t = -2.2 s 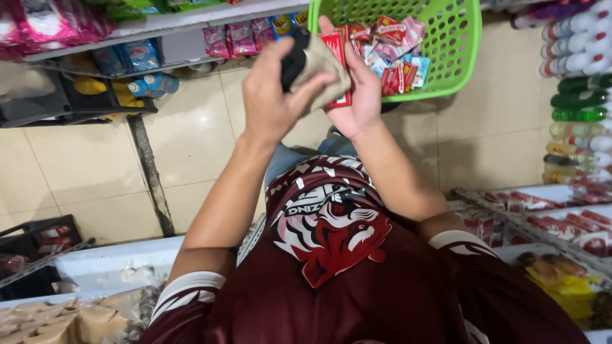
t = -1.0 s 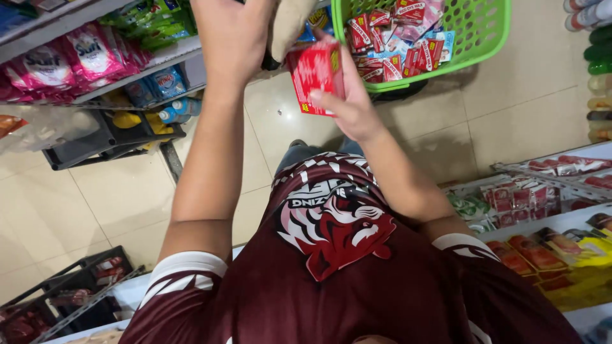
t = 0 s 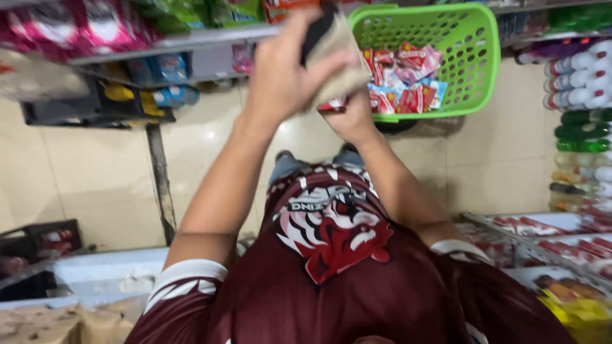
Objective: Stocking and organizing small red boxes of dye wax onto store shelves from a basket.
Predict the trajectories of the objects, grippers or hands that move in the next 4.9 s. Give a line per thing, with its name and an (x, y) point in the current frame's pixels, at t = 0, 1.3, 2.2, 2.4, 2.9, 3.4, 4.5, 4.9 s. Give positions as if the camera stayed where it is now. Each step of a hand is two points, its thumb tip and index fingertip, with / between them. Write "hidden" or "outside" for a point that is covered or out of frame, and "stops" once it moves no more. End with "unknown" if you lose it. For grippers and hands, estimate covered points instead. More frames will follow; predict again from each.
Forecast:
beige and black cloth: (335, 55) (280, 22) (327, 11) (314, 7) (340, 62) (252, 16) (292, 62) outside
red dye wax box: (333, 100) (315, 73) (340, 61) (345, 60) (359, 60) (352, 54) outside outside
left hand: (351, 60)/(322, 11) (303, 26)/outside (339, 1)/outside outside (353, 76)/(320, 54) (274, 5)/outside (296, 50)/outside outside
right hand: (317, 102)/(336, 58) (327, 57)/(306, 58) (367, 49)/(343, 39) (377, 52)/(344, 38) (379, 39)/(351, 34) (377, 29)/(337, 23) (333, 25)/outside outside

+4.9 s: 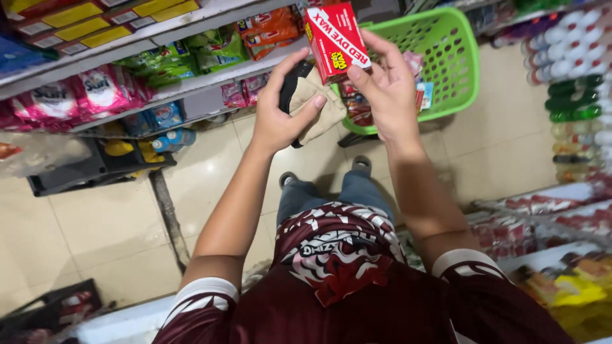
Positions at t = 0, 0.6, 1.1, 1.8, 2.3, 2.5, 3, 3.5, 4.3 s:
beige and black cloth: (314, 103) outside outside outside (317, 27) (321, 31) (313, 58) (288, 53) (203, 42)
red dye wax box: (337, 41) outside outside hidden hidden hidden hidden hidden hidden
left hand: (320, 100)/(305, 52) outside outside outside (321, 19)/(309, 1) (324, 25)/(314, 8) (311, 45)/(306, 37) (293, 36)/(271, 25) (226, 47)/(176, 2)
right hand: (351, 71)/(369, 30) outside outside outside unknown

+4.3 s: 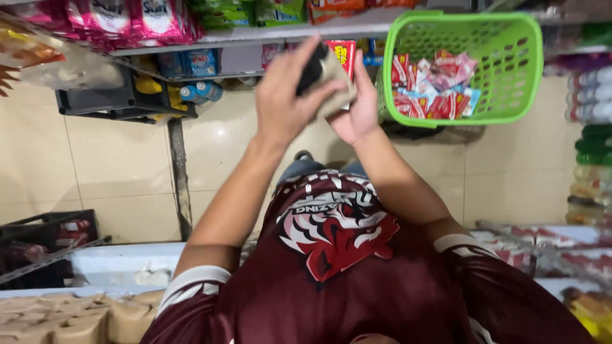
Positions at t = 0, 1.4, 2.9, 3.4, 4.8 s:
beige and black cloth: (327, 78) (395, 35) (355, 33) outside (411, 22)
red dye wax box: (341, 67) (463, 96) (410, 14) outside outside
left hand: (345, 84)/(316, 37) (415, 67)/outside (367, 42)/outside outside (426, 35)/outside
right hand: (360, 55)/(324, 51) (417, 64)/(386, 54) (390, 17)/(351, 16) outside outside

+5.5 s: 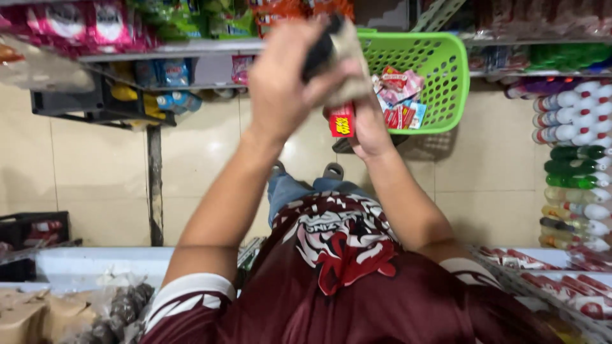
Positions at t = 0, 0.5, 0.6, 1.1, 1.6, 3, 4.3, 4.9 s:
beige and black cloth: (337, 59) (277, 92) (247, 84) (264, 89) (312, 78) (366, 55) (350, 5) (382, 10)
red dye wax box: (341, 115) (318, 62) (297, 76) (283, 60) (335, 84) (374, 89) (347, 63) (361, 73)
left hand: (356, 70)/(327, 25) (294, 99)/(262, 66) (265, 86)/(232, 56) (282, 103)/(254, 55) (325, 92)/(305, 40) (383, 49)/(355, 24) (373, 0)/outside (401, 15)/outside
right hand: (355, 82)/(342, 66) (333, 65)/(320, 48) (307, 79)/(312, 57) (310, 56)/(270, 38) (355, 60)/(324, 43) (374, 48)/(368, 39) (323, 89)/(388, 11) (338, 104)/(415, 27)

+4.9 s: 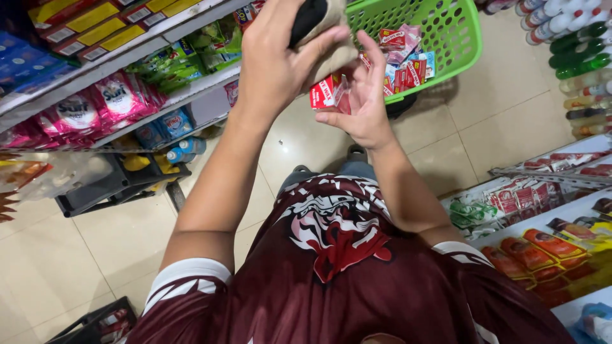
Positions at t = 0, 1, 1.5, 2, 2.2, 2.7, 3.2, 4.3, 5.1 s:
beige and black cloth: (323, 36) (362, 61) (353, 71) (310, 89) (331, 93) (335, 47) (308, 74) outside outside
red dye wax box: (328, 89) (357, 104) (344, 107) (329, 57) (337, 58) (338, 85) (365, 18) outside outside
left hand: (341, 35)/outside (375, 71)/(353, 39) (372, 75)/(352, 48) (327, 90)/(297, 73) (346, 98)/(322, 72) (347, 45)/(323, 24) (318, 67)/(314, 44) outside outside
right hand: (316, 121)/(362, 36) (359, 35)/(323, 54) (356, 57)/(333, 84) (335, 57)/(323, 55) (363, 42)/(327, 51) (358, 45)/(332, 44) (378, 43)/outside outside outside

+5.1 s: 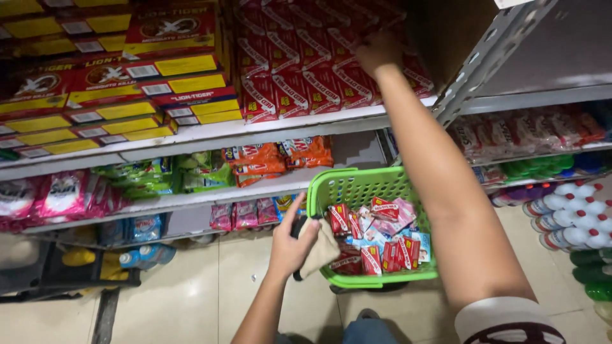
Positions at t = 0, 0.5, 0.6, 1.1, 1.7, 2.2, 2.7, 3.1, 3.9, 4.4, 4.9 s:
beige and black cloth: (316, 247) (324, 259) (322, 257) (325, 301) (331, 309) (335, 325) outside outside outside outside outside
red dye wax box: hidden hidden hidden hidden (350, 196) (375, 282) outside outside outside outside outside
left hand: (317, 226)/(303, 193) (321, 240)/(318, 220) (316, 240)/(317, 227) (314, 279)/(326, 276) (317, 291)/(327, 286) (329, 321)/(323, 294) outside outside outside outside outside
right hand: (356, 43)/(360, 45) (388, 74)/(387, 60) (410, 116)/(403, 111) (373, 199)/(373, 200) (349, 197)/(357, 192) (388, 277)/(375, 264) outside/(349, 340) outside outside outside outside

